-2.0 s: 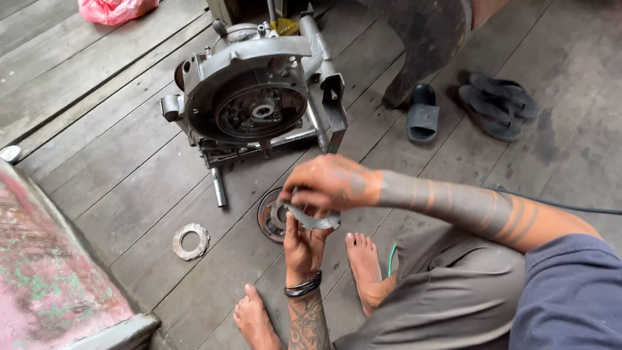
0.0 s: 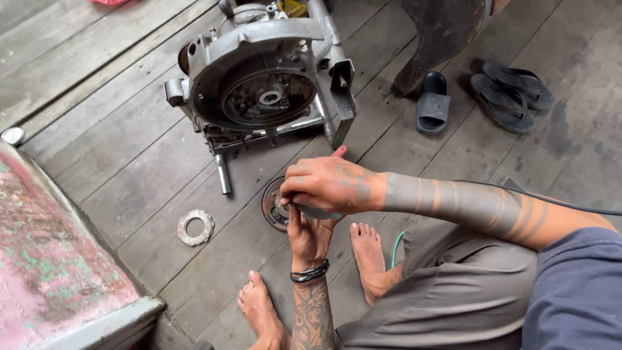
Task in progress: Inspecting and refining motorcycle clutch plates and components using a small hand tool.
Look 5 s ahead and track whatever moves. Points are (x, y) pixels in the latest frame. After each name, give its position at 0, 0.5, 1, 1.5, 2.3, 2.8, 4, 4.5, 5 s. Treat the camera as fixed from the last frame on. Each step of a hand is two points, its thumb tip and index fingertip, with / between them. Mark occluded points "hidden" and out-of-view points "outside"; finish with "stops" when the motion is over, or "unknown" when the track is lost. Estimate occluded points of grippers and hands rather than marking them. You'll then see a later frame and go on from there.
silver tabbed clutch plate: (315, 201) (311, 206) (308, 203) (306, 208) (304, 213) (304, 207) (304, 214) (305, 218) (306, 212)
small red-handled hand tool: (337, 155) (335, 148) (332, 143) (314, 148) (315, 156) (325, 152) (317, 151) (331, 153) (341, 143)
left hand: (262, 271)/(272, 275) (283, 211)/(303, 189) (280, 212)/(298, 188) (277, 214)/(299, 191) (274, 218)/(296, 192) (259, 280)/(273, 283) (259, 258)/(272, 254) (269, 238)/(283, 222) (274, 221)/(296, 194)
right hand: (300, 197)/(292, 191) (300, 193)/(295, 192) (300, 182)/(297, 181) (289, 200)/(290, 202) (291, 202)/(288, 205) (303, 201)/(291, 200) (300, 201)/(285, 201) (299, 195)/(292, 200) (295, 191)/(290, 195)

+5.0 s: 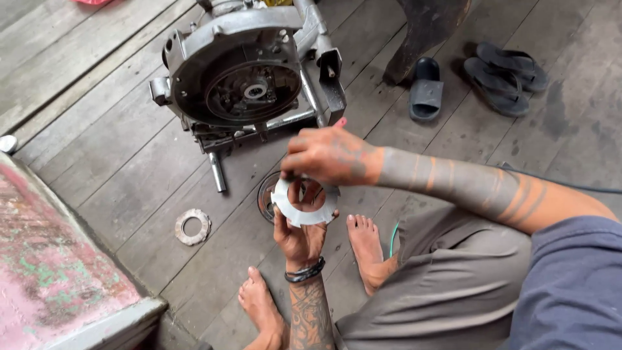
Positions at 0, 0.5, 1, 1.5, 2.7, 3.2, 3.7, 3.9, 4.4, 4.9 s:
silver tabbed clutch plate: (305, 197) (313, 198) (310, 202) (309, 202) (324, 206) (312, 204) (307, 202) (300, 200) (291, 196) (268, 198)
small red-handled hand tool: (339, 124) (352, 131) (337, 146) (346, 143) (341, 149) (335, 127) (334, 131) (341, 148) (363, 157) (373, 145)
left hand: (273, 207)/(295, 179) (283, 205)/(303, 179) (276, 207)/(297, 185) (279, 206)/(297, 182) (298, 214)/(304, 189) (271, 206)/(303, 179) (271, 206)/(299, 180) (272, 206)/(291, 185) (268, 208)/(283, 187) (248, 218)/(253, 189)
right hand: (293, 174)/(288, 179) (297, 184)/(293, 182) (283, 192)/(283, 191) (289, 190)/(289, 187) (289, 196)/(285, 197) (287, 181)/(285, 183) (292, 193)/(284, 194) (288, 205)/(284, 203) (295, 206)/(294, 204) (296, 188)/(295, 184)

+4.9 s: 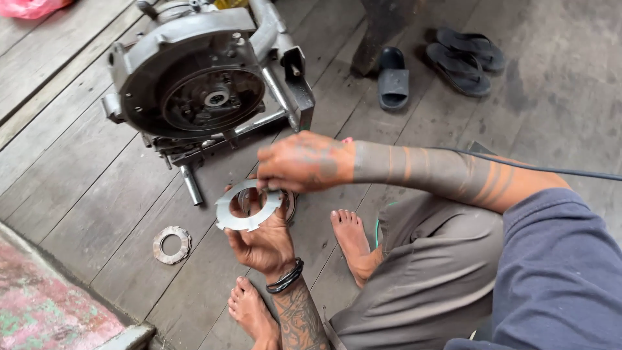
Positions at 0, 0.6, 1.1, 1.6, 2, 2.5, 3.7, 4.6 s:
small red-handled hand tool: (347, 141) hidden hidden (333, 133) (330, 153) (339, 151) (316, 155) (305, 149)
left hand: (229, 227)/(231, 197) (262, 225)/(213, 212) (254, 226)/(210, 212) (235, 232)/(217, 200) (231, 235)/(218, 203) (232, 237)/(221, 202) (226, 231)/(232, 187) (225, 229)/(232, 187)
right hand: (273, 191)/(272, 188) (269, 206)/(271, 202) (267, 209)/(270, 207) (276, 188)/(273, 185) (274, 209)/(271, 206) (276, 205)/(273, 203) (271, 222)/(264, 223) (284, 223)/(277, 227)

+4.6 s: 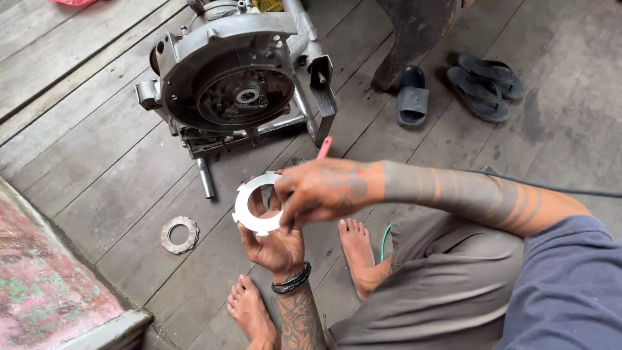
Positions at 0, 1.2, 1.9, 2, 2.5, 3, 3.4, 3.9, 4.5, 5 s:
silver tabbed clutch plate: (264, 202) (267, 202) (262, 199) (265, 198) (271, 204) (277, 202) (289, 204) (297, 208) (308, 208) (302, 206)
small red-handled hand tool: (324, 150) (327, 137) (340, 140) (334, 151) (337, 144) (346, 125) (325, 121) (292, 120) (290, 132) (281, 142)
left hand: (237, 223)/(246, 183) (241, 227)/(248, 190) (240, 219)/(248, 191) (243, 220)/(250, 191) (243, 226)/(251, 187) (253, 235)/(255, 172) (262, 230)/(278, 169) (264, 225)/(288, 184) (278, 220)/(298, 185) (269, 209)/(292, 190)
right hand: (298, 221)/(290, 224) (295, 208)/(284, 208) (290, 200)/(285, 196) (291, 212)/(284, 210) (289, 203)/(283, 200) (294, 188)/(285, 186) (297, 191)/(282, 190) (287, 191)/(269, 192) (284, 205)/(264, 206) (281, 206)/(262, 208)

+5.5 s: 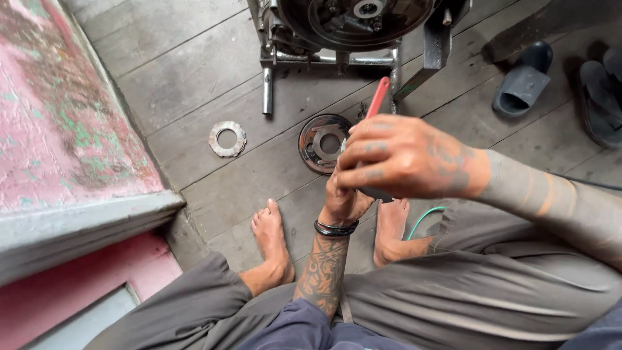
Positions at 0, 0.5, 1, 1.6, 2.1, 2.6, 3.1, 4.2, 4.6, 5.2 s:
silver tabbed clutch plate: (369, 175) (390, 172) (381, 168) (363, 145) (367, 149) (355, 142) (347, 142) (350, 146) (349, 152) (356, 166)
small red-handled hand tool: (376, 101) (410, 74) (415, 83) (418, 105) (453, 102) (476, 109) hidden (478, 89) (481, 51) (459, 66)
left hand: (348, 154)/(376, 133) (355, 163)/(388, 136) (348, 153)/(379, 138) (335, 146)/(369, 134) (334, 152)/(372, 119) (326, 156)/(349, 105) (316, 160)/(337, 106) (316, 161)/(342, 107) (314, 166)/(343, 112) (319, 171)/(361, 122)
right hand: (357, 171)/(344, 169) (382, 147)/(365, 143) (375, 157)/(358, 154) (372, 178)/(360, 172) (394, 177)/(374, 173) (406, 179)/(381, 175) (401, 172)/(381, 167) (407, 157)/(389, 155) (410, 139)/(393, 136) (413, 147)/(389, 144)

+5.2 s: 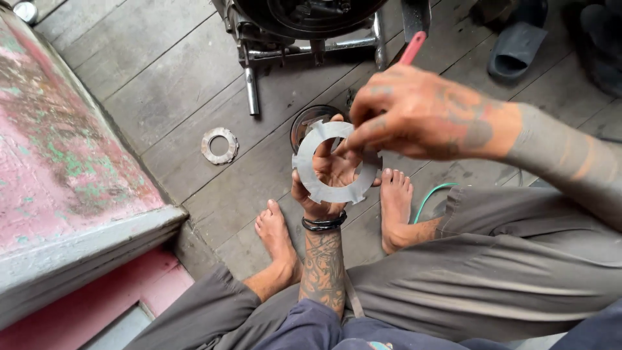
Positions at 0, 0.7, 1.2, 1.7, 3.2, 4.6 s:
silver tabbed clutch plate: (336, 161) (354, 160) (363, 165) (361, 161) (314, 160) (324, 163)
small red-handled hand tool: (411, 51) (417, 31) (408, 56) (405, 44) hidden hidden
left hand: (300, 171)/(336, 118) (315, 165)/(358, 125) (326, 163)/(366, 136) (324, 160)/(366, 134) (274, 161)/(320, 130) (301, 155)/(326, 148)
right hand: (382, 136)/(357, 136) (368, 118)/(357, 114) (356, 135)/(346, 136) (360, 124)/(340, 130) (495, 66)/(481, 68) (327, 149)/(323, 138)

